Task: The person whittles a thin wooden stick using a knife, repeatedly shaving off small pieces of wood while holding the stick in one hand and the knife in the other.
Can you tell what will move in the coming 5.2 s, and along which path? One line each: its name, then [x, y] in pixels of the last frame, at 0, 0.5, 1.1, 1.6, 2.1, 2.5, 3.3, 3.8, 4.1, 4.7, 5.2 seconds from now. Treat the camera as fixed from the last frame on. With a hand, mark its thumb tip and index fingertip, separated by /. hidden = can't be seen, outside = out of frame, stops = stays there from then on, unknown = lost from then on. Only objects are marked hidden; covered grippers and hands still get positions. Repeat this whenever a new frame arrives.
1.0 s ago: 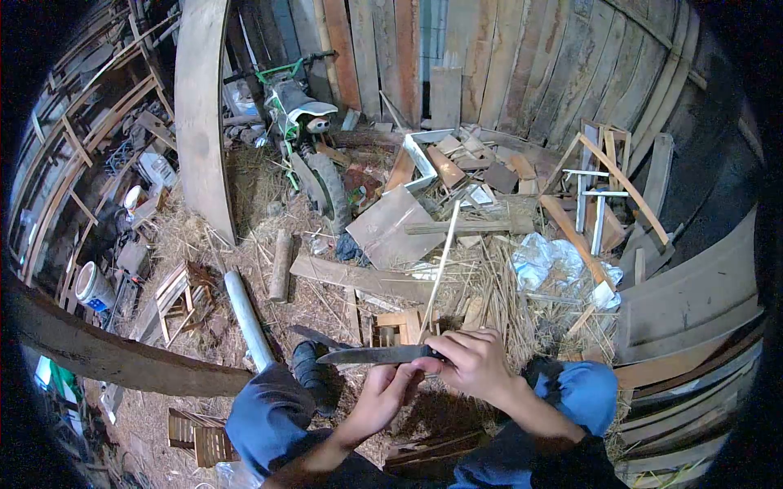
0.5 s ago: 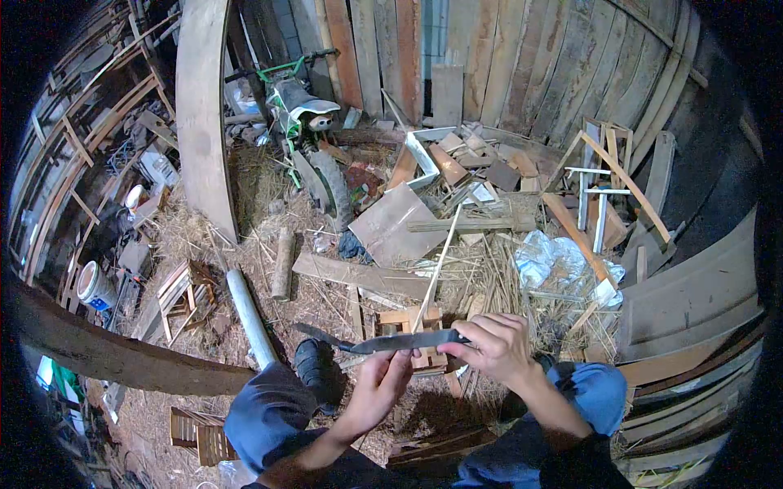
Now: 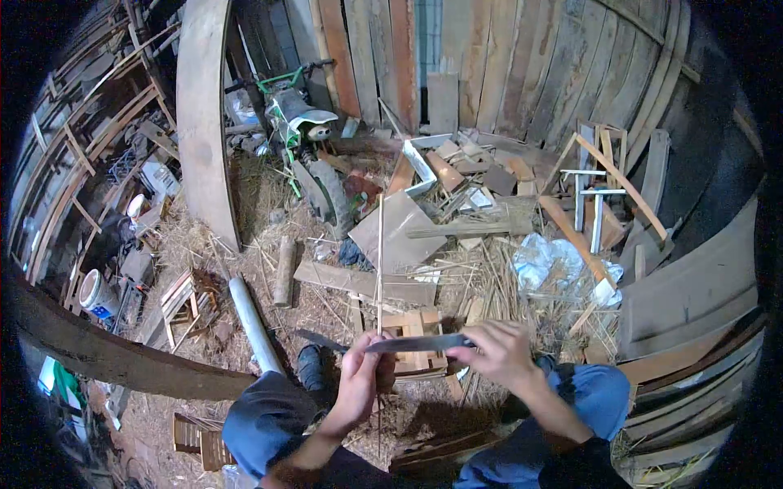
knife with dark handle: [431, 344] [404, 348] [474, 292] [454, 295] [391, 359] [406, 350] [409, 305] [403, 331] [407, 326] [415, 317] [408, 348]
thin pale wooden stick: [379, 306] [436, 303] [400, 318] [387, 321] [423, 310] [426, 316] [428, 285] [441, 291] [423, 299] [411, 298] [441, 309]
left hand: [379, 335]/[391, 342] [416, 353]/[421, 365] [388, 353]/[397, 357] [383, 344]/[390, 354] [402, 354]/[409, 362] [403, 351]/[407, 364] [418, 312]/[423, 331] [422, 331]/[427, 341] [409, 328]/[414, 343] [400, 325]/[409, 337] [417, 354]/[426, 352]
right hand: [451, 348]/[465, 331] [426, 354]/[441, 336] [492, 304]/[504, 301] [469, 310]/[480, 307] [413, 366]/[426, 348] [436, 346]/[454, 332] [432, 319]/[443, 300] [424, 338]/[442, 321] [453, 301]/[465, 296] [433, 325]/[446, 314] [422, 356]/[440, 340]

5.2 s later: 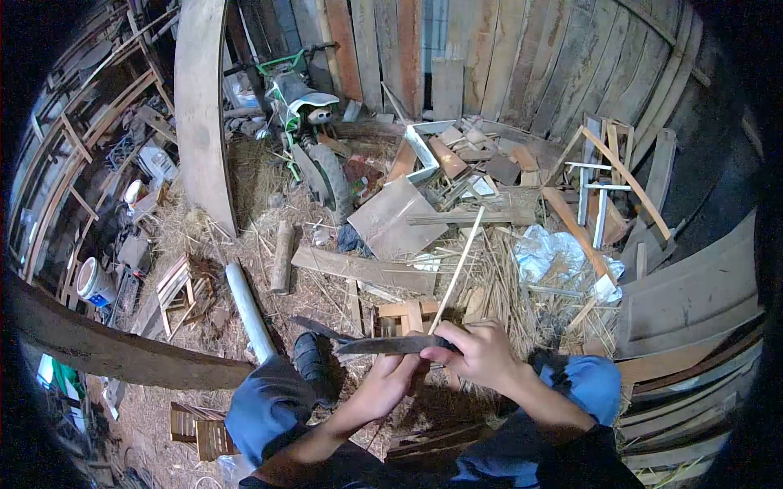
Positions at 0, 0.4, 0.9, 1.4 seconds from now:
knife with dark handle: [409, 345] [406, 350] [452, 301] [434, 346]
thin pale wooden stick: [444, 303] [446, 296] [417, 291] [406, 293]
left hand: [418, 350]/[427, 349] [419, 352]/[426, 351] [402, 328]/[409, 343] [393, 326]/[404, 330]
right hand: [423, 353]/[442, 337] [427, 355]/[447, 340] [471, 306]/[483, 297] [449, 353]/[466, 335]

